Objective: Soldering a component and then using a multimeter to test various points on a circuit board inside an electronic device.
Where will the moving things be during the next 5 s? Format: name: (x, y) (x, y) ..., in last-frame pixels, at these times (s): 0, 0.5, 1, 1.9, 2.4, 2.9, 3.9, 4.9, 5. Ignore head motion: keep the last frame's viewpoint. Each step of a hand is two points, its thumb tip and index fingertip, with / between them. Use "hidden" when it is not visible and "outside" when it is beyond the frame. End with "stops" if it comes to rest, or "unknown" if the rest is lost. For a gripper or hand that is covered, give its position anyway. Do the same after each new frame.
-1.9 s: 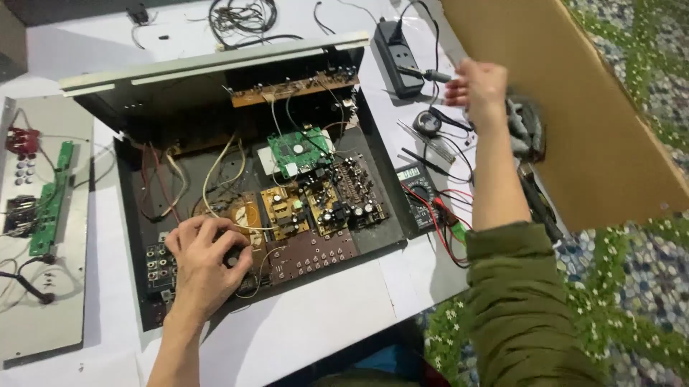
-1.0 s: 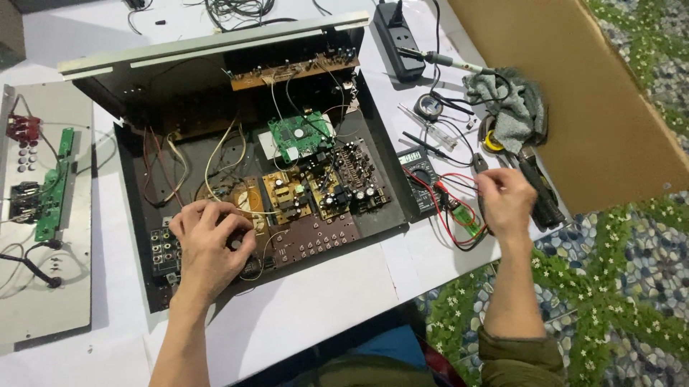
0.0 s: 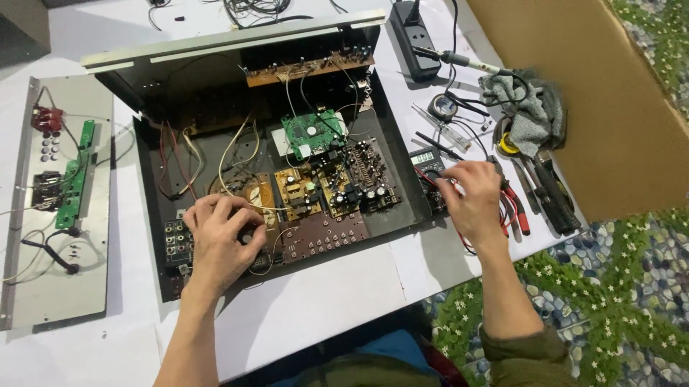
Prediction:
red multimeter probe: (431, 181) (439, 116) (334, 224) (308, 194) (292, 214) (297, 219) (274, 212) (275, 186) (272, 187)
left hand: (263, 223)/(257, 226) (271, 228)/(258, 220) (317, 251)/(309, 215) (209, 203)/(193, 190) (222, 222)/(203, 203) (229, 221)/(217, 215) (213, 219)/(207, 217) (220, 210)/(214, 199) (219, 209)/(212, 198)
right hand: (440, 180)/(443, 176) (448, 145)/(446, 148) (383, 215)/(377, 212) (285, 203)/(288, 194) (268, 220)/(266, 216) (275, 220)/(269, 218) (253, 216)/(252, 215) (258, 189)/(253, 185) (257, 188)/(252, 187)

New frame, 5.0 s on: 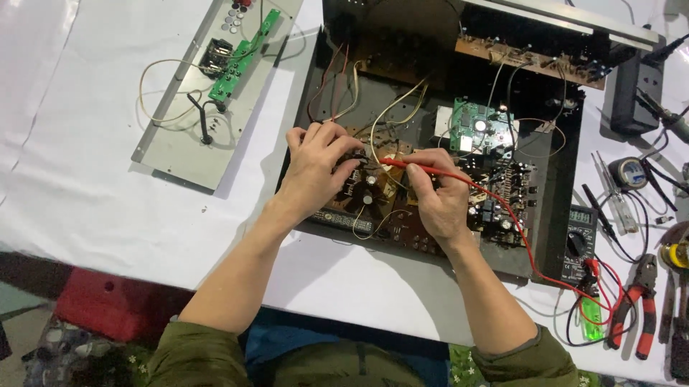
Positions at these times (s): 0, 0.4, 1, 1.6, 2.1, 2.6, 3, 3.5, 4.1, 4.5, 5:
red multimeter probe: (415, 167) (420, 167) (508, 172) (483, 178) (478, 175) (483, 180) (480, 188) (470, 197) (475, 200) (466, 200) (468, 198)
left hand: (356, 161)/(359, 148) (356, 158)/(353, 157) (359, 152)/(357, 152) (428, 171)/(431, 160) (428, 174)/(431, 161) (428, 198)/(433, 170) (409, 189)/(408, 186) stops
right hand: (410, 163)/(404, 158) (419, 161)/(412, 157) (513, 162)/(507, 163) (478, 174)/(476, 170) (474, 172)/(472, 168) (481, 172)/(477, 170) (480, 176)/(474, 182) (475, 185)/(468, 196) (480, 191)/(473, 200) (462, 192)/(458, 199) (462, 193)/(459, 193)

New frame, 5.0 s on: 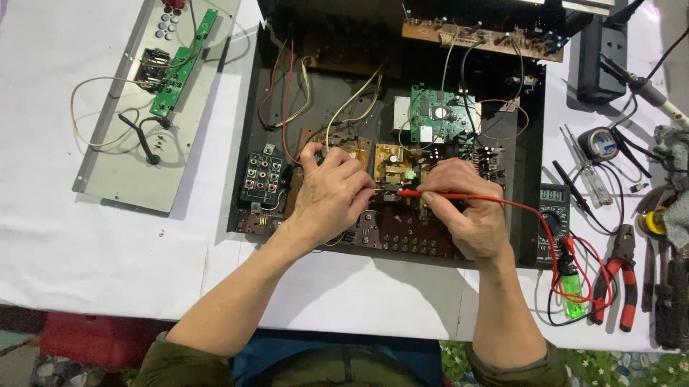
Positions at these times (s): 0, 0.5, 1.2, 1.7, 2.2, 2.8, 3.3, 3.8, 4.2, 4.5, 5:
red multimeter probe: (428, 195) (433, 193) (467, 181) (467, 181) (464, 181) stops
left hand: (372, 189)/(367, 189) (372, 189)/(367, 189) (422, 200)/(419, 194) (414, 200)/(420, 190) stops
right hand: (422, 189)/(418, 190) (425, 190)/(423, 192) (464, 175)/(463, 179) (463, 173)/(459, 179) stops

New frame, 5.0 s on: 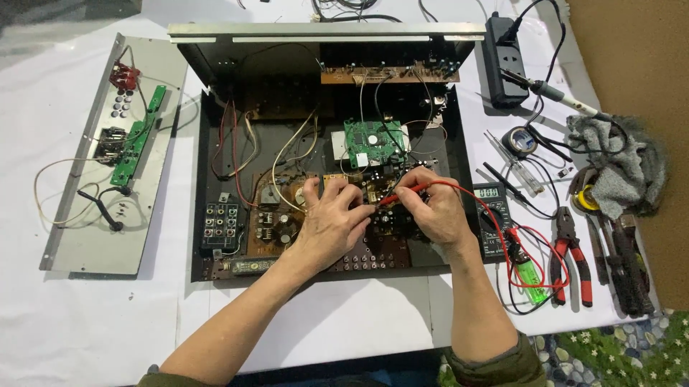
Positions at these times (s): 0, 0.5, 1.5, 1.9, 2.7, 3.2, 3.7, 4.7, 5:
red multimeter probe: (398, 197) (398, 197) (420, 191) (424, 192) (405, 195) stops
left hand: (367, 221)/(368, 213) (368, 221)/(367, 214) (390, 189)/(388, 188) (392, 186)/(388, 187) (372, 203)/(369, 199) (367, 203)/(360, 199) (360, 203)/(356, 203) stops

